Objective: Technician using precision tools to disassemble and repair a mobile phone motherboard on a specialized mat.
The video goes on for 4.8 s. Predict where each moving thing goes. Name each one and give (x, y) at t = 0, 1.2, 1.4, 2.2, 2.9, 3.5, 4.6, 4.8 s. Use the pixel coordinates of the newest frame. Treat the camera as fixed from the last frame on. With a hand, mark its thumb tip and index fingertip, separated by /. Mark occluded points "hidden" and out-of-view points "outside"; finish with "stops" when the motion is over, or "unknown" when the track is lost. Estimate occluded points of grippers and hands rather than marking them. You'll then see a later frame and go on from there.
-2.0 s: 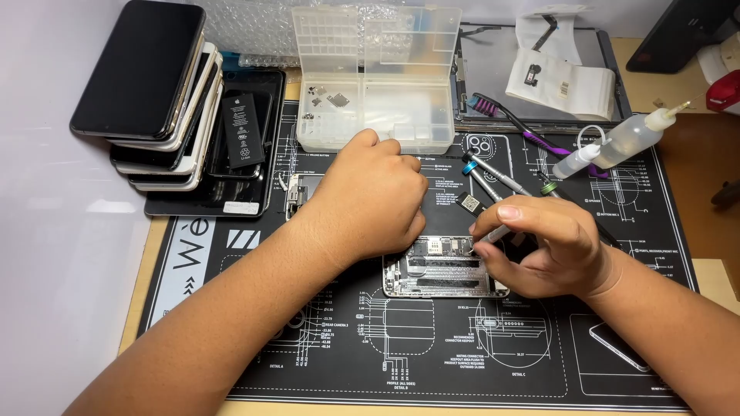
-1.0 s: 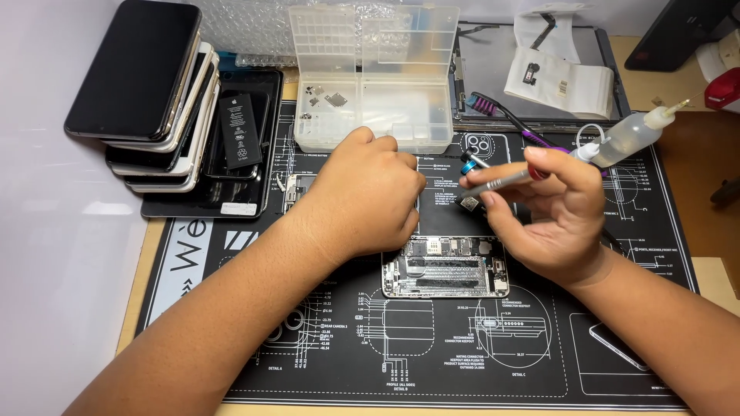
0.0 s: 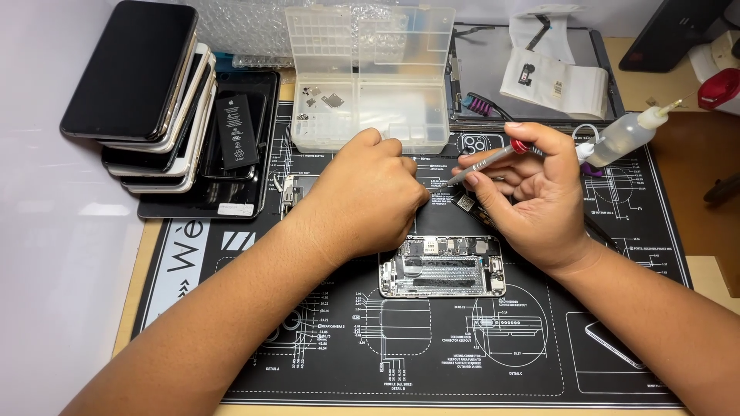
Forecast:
red-capped precision screwdriver: (486, 162) (493, 160) (501, 157) (497, 158) (530, 154) (544, 191) (539, 185) (540, 185)
left hand: (406, 204)/(402, 210) (417, 175)/(418, 185) (428, 182)/(420, 171) (416, 179)/(416, 188) (414, 134)/(422, 150) (462, 179)/(441, 182) (469, 244)/(438, 248) (466, 248)/(443, 248)
right hand: (472, 184)/(510, 136) (475, 178)/(517, 138) (482, 173)/(528, 135) (481, 173)/(526, 136) (511, 164)/(577, 138) (533, 196)/(592, 157) (530, 190)/(581, 156) (529, 189)/(583, 156)

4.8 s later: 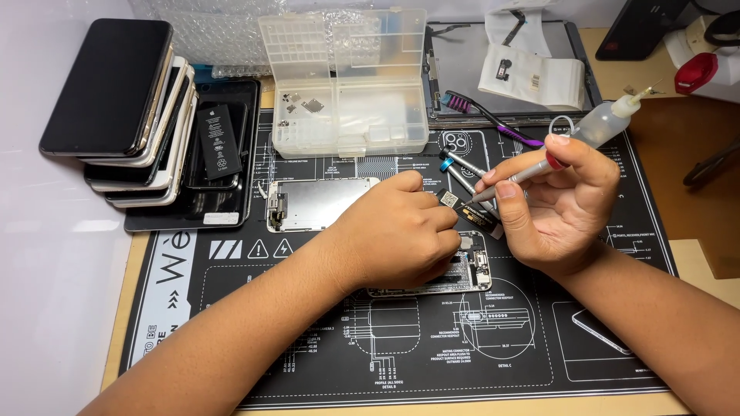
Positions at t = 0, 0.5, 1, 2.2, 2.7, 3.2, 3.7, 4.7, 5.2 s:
red-capped precision screwdriver: (515, 180) (518, 171) (515, 171) (496, 187) (456, 221) (453, 218) (440, 225) (447, 215) (448, 209)
left hand: (451, 246)/(428, 248) (412, 129)/(396, 140) (414, 120)/(399, 128) (399, 143)/(390, 145) (412, 220)/(406, 219) (411, 223)/(402, 225) stops
right hand: (506, 185)/(552, 151) (512, 173)/(561, 138) (506, 171)/(555, 136) (486, 194)/(526, 157) (443, 228)/(465, 200) (438, 226)/(454, 196) (428, 238)/(440, 198) (441, 233)/(455, 184) (445, 224)/(458, 171)

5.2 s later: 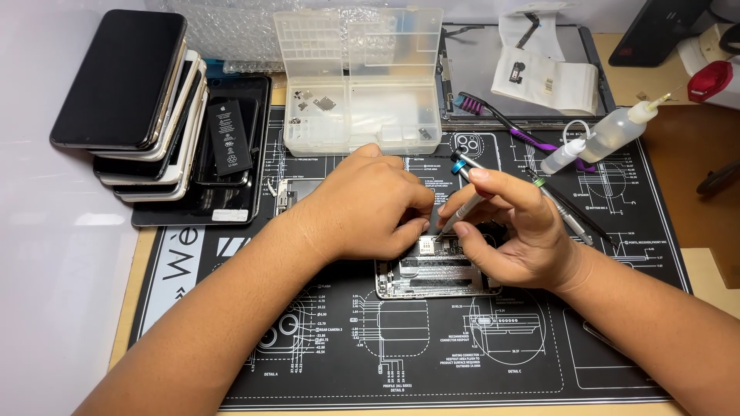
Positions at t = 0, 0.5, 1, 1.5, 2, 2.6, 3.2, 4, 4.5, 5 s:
red-capped precision screwdriver: (461, 211) (464, 207) (503, 178) (506, 166) (509, 161) (519, 162) (468, 206) (446, 209) stops
black tweezers: (580, 214) (580, 214) hidden hidden hidden hidden hidden hidden (573, 210) (559, 195)
left hand: (421, 224)/(411, 224) (422, 222)/(412, 223) (422, 205)/(413, 200) (436, 185)/(417, 179) (391, 128)/(400, 136) (403, 125)/(412, 122) (421, 250)/(414, 237) (415, 253)/(413, 236) (423, 256)/(412, 239) (424, 258)/(413, 239)
right hand: (458, 226)/(473, 173) (458, 224)/(476, 165) (481, 197)/(545, 147) (483, 183)/(547, 132) (489, 176)/(557, 126) (496, 179)/(573, 117) (486, 227)/(473, 202) (559, 215)/(569, 215) (621, 220)/(632, 229) (608, 230)/(603, 231)

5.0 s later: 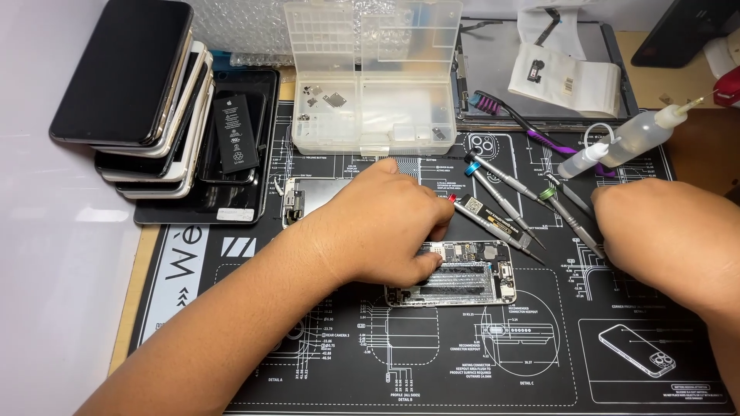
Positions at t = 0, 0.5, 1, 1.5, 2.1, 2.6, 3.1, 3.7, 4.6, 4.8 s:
black tweezers: (577, 200) (516, 222) (511, 213) (512, 221) (505, 239) (494, 272) (507, 244) (499, 266) (504, 248) (504, 241)
right hand: (629, 238)/(623, 238) (525, 260)/(550, 254) (485, 224)/(480, 227) (477, 231)/(477, 234) (464, 253)/(463, 240) (458, 275)/(461, 258) (468, 256)/(470, 240) (460, 268)/(464, 254) (465, 258)/(465, 242) (466, 254)/(467, 239)

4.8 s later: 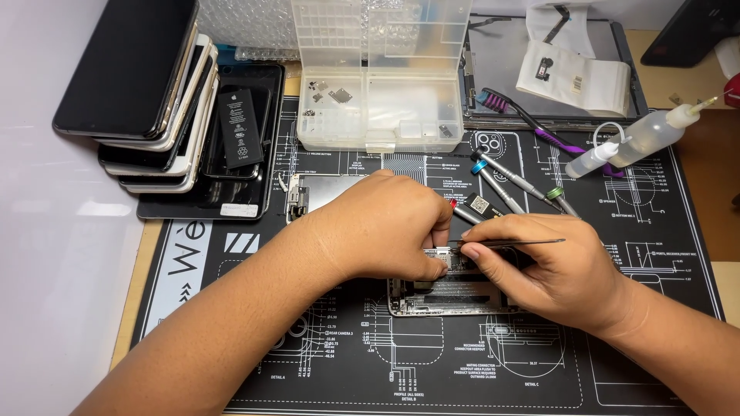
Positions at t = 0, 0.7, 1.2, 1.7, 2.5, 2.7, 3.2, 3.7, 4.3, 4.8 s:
black tweezers: (509, 242) (502, 268) (506, 267) (505, 267) (509, 271) (508, 268) (507, 270) (509, 269) (521, 267) (520, 263)
left hand: (438, 269)/(425, 250) (435, 268)/(427, 249) (434, 236)/(423, 249) (428, 244)/(427, 238) (420, 246)/(426, 229) (416, 245)/(425, 233) (412, 247)/(422, 231) (415, 246)/(424, 232) (430, 247)/(425, 223) (421, 245)/(452, 251)
right hand: (469, 254)/(470, 238) (462, 269)/(466, 255) (462, 265)/(465, 255) (463, 264)/(466, 259) (466, 266)/(466, 259) (464, 265)/(465, 256) (464, 267)/(464, 258) (465, 267)/(465, 258) (481, 265)/(472, 260) (483, 261)/(475, 258)

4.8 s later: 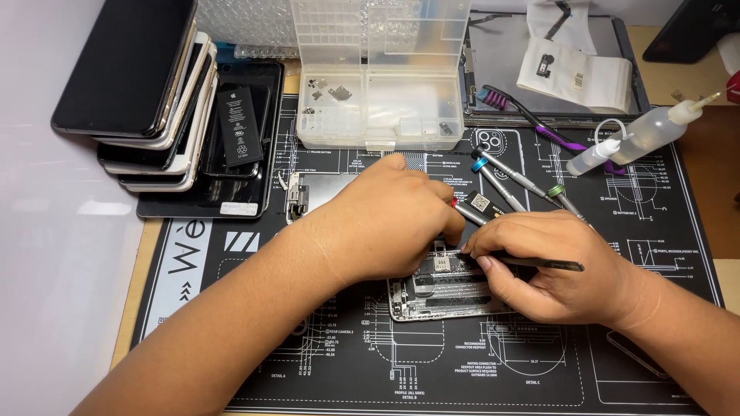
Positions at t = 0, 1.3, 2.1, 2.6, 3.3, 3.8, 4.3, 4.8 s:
black tweezers: (520, 260) (521, 257) (553, 257) (559, 237) (567, 227) (562, 218) stops
small metal SIM tray: (439, 246) (440, 236) (441, 229) (440, 237) (422, 117) hidden hidden hidden
left hand: (421, 243)/(452, 248) (432, 220)/(440, 222) (431, 232)/(429, 224) (437, 234)/(425, 235) (419, 124)/(406, 123) (430, 120)/(435, 119) (432, 120)/(434, 115) (428, 121)/(428, 117)
right hand: (483, 258)/(475, 255) (484, 258)/(479, 257) (502, 244)/(496, 238) (514, 226)/(516, 200) (525, 216)/(544, 187) (520, 208)/(536, 185) (519, 206)/(530, 186) (520, 204)/(528, 187)

